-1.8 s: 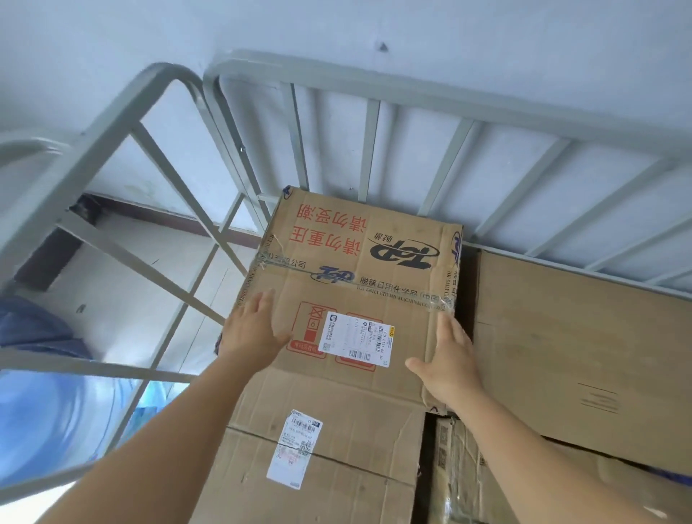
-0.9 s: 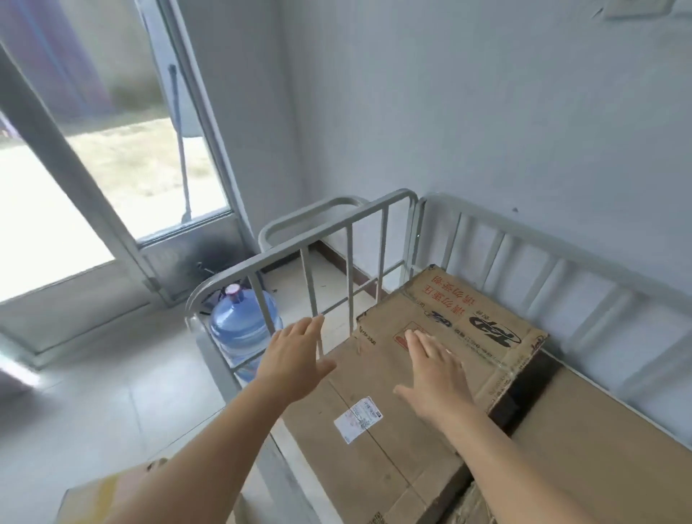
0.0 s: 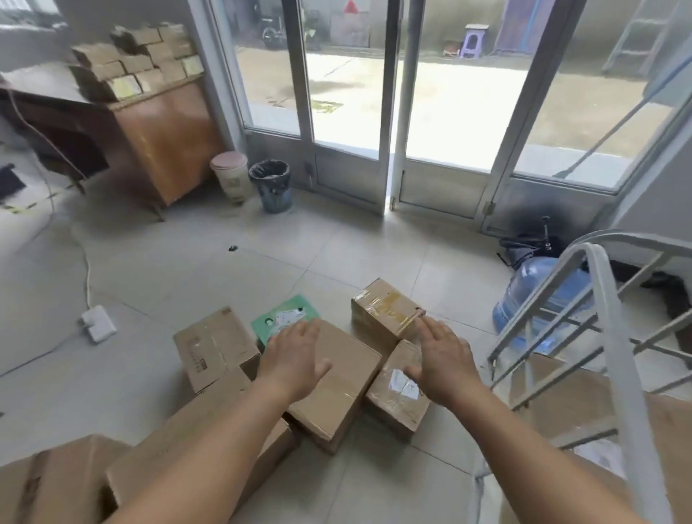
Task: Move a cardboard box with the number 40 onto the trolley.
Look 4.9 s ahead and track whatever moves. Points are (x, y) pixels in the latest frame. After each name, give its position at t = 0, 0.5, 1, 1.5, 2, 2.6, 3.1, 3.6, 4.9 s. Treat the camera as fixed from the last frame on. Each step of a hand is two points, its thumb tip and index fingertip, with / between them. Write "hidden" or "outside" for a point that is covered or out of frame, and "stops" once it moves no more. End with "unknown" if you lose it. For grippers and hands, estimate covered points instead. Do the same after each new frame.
large cardboard box with red number 40: (195, 445) (195, 445) (195, 445) (189, 445) (203, 451) (185, 433) (153, 370) (176, 289) hidden
left hand: (334, 352)/(318, 309) (158, 453)/(135, 419) (103, 492)/(69, 485) (139, 507)/(103, 518) (150, 509)/(106, 523) (120, 495)/(70, 505) (69, 420)/(8, 416) (83, 304)/(39, 280) outside
right hand: (401, 359)/(417, 311) (250, 411)/(264, 361) (216, 402)/(226, 370) (236, 427)/(251, 395) (246, 427)/(261, 390) (233, 410)/(255, 377) (229, 352)/(249, 319) (268, 294)/(305, 262) unknown

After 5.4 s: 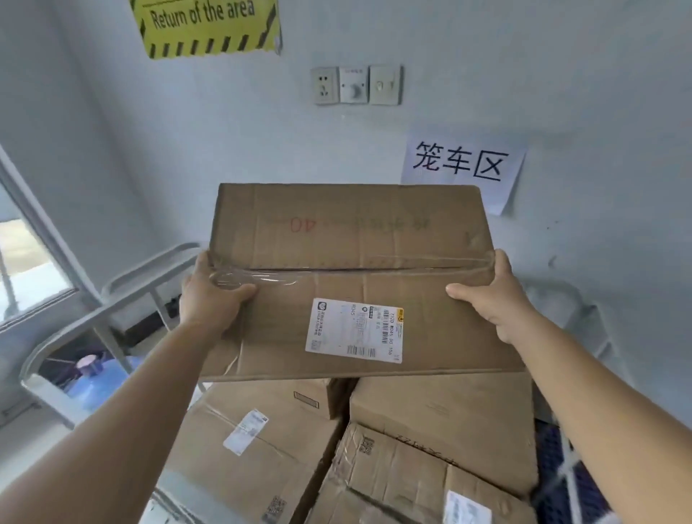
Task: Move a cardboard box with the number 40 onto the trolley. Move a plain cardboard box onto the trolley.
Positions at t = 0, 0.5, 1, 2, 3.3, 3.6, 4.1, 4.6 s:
large cardboard box with red number 40: (355, 279) (418, 314) (450, 337) (454, 339) (350, 376) stops
left hand: (254, 287)/(220, 256) (345, 301)/(319, 272) (385, 326)/(365, 298) (395, 334)/(383, 311) (171, 430)/(140, 385) outside unknown
right hand: (446, 285)/(498, 247) (499, 341)/(552, 323) (508, 359)/(553, 351) (501, 361)/(537, 346) (240, 412)/(241, 349) outside/(141, 453) outside outside

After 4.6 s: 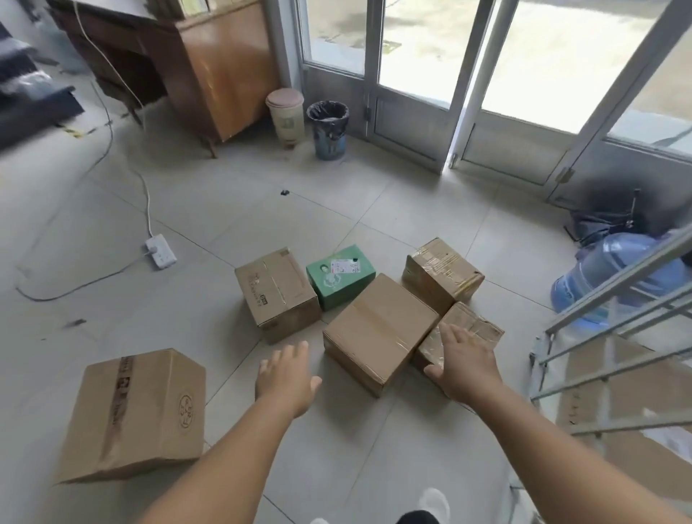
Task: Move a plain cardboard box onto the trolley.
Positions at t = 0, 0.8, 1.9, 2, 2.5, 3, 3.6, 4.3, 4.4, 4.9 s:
plain cardboard box: (378, 331) (378, 331) (373, 321) (371, 317) (391, 253) (471, 184) outside hidden hidden outside
left hand: (320, 369)/(303, 335) (360, 322)/(332, 315) (352, 340)/(322, 335) (350, 336)/(320, 331) (355, 267)/(323, 256) (412, 182)/(378, 154) outside outside outside outside
right hand: (425, 361)/(442, 319) (419, 297)/(427, 275) (398, 314)/(409, 290) (397, 310)/(409, 287) (424, 250)/(445, 228) (526, 194)/(578, 170) outside unknown

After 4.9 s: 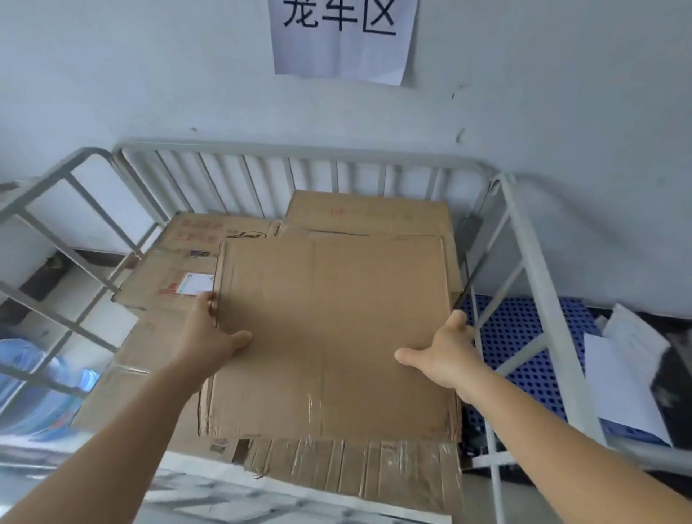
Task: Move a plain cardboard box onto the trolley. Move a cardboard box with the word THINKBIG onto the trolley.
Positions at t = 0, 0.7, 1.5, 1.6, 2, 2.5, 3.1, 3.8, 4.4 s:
plain cardboard box: (333, 337) (347, 406) (387, 402) (384, 401) (387, 403) (379, 488) (379, 488) hidden hidden
left hand: (249, 338)/(220, 298) (267, 384)/(237, 335) (331, 407)/(307, 363) (330, 405)/(307, 363) (331, 402)/(307, 362) (251, 436)/(215, 385) outside unknown
right hand: (397, 347)/(444, 322) (422, 424)/(480, 388) (432, 413)/(471, 401) (430, 413)/(467, 401) (428, 409)/(467, 375) (345, 420)/(364, 347) outside unknown

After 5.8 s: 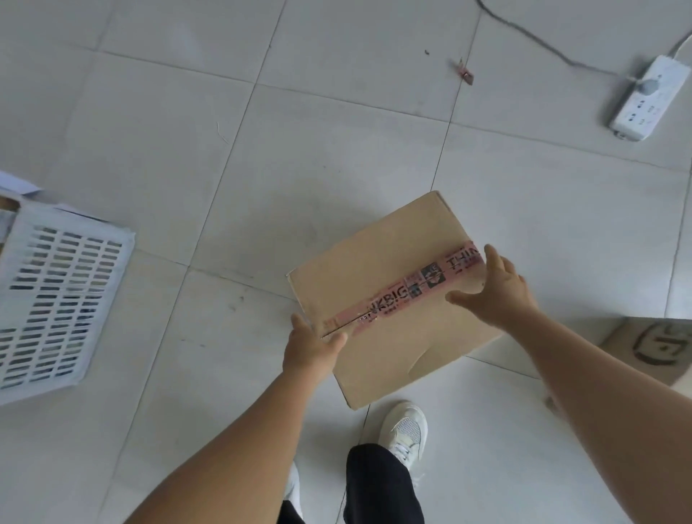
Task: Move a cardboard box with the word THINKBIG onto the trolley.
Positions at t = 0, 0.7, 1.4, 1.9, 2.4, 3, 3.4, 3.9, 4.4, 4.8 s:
left hand: (343, 330)/(300, 316) (339, 322)/(282, 287) unknown
right hand: (446, 296)/(489, 244) (458, 301)/(506, 252) unknown

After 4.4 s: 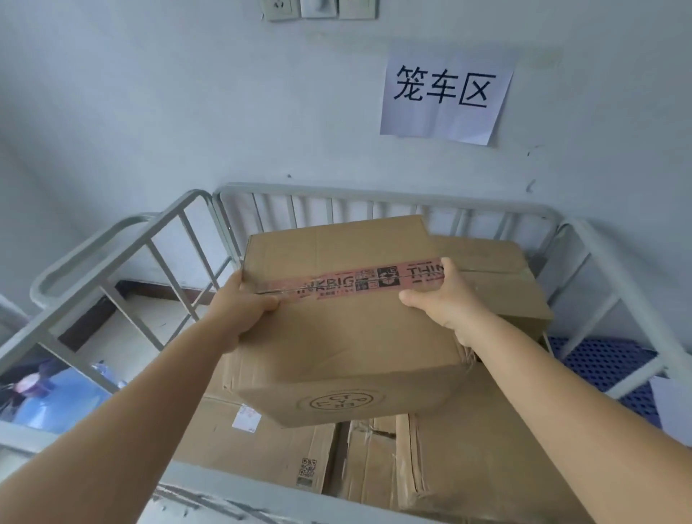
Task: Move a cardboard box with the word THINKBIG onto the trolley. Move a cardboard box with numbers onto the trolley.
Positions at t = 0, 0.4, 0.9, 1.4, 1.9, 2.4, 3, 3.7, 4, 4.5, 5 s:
cardboard box with pink THINKBIG tape: (346, 313) (285, 315) (235, 367) (242, 394) (251, 401) (245, 394) (245, 394) (245, 394) (245, 394) hidden hidden
left hand: (282, 297)/(249, 269) (204, 298)/(186, 271) (159, 333)/(151, 306) (184, 359)/(173, 340) (193, 369)/(181, 349) (136, 360)/(120, 331) outside outside outside outside outside
right hand: (391, 293)/(433, 261) (322, 291)/(367, 258) (262, 354)/(304, 331) (260, 377)/(285, 367) (259, 378)/(295, 362) (191, 356)/(207, 314) outside outside outside outside outside

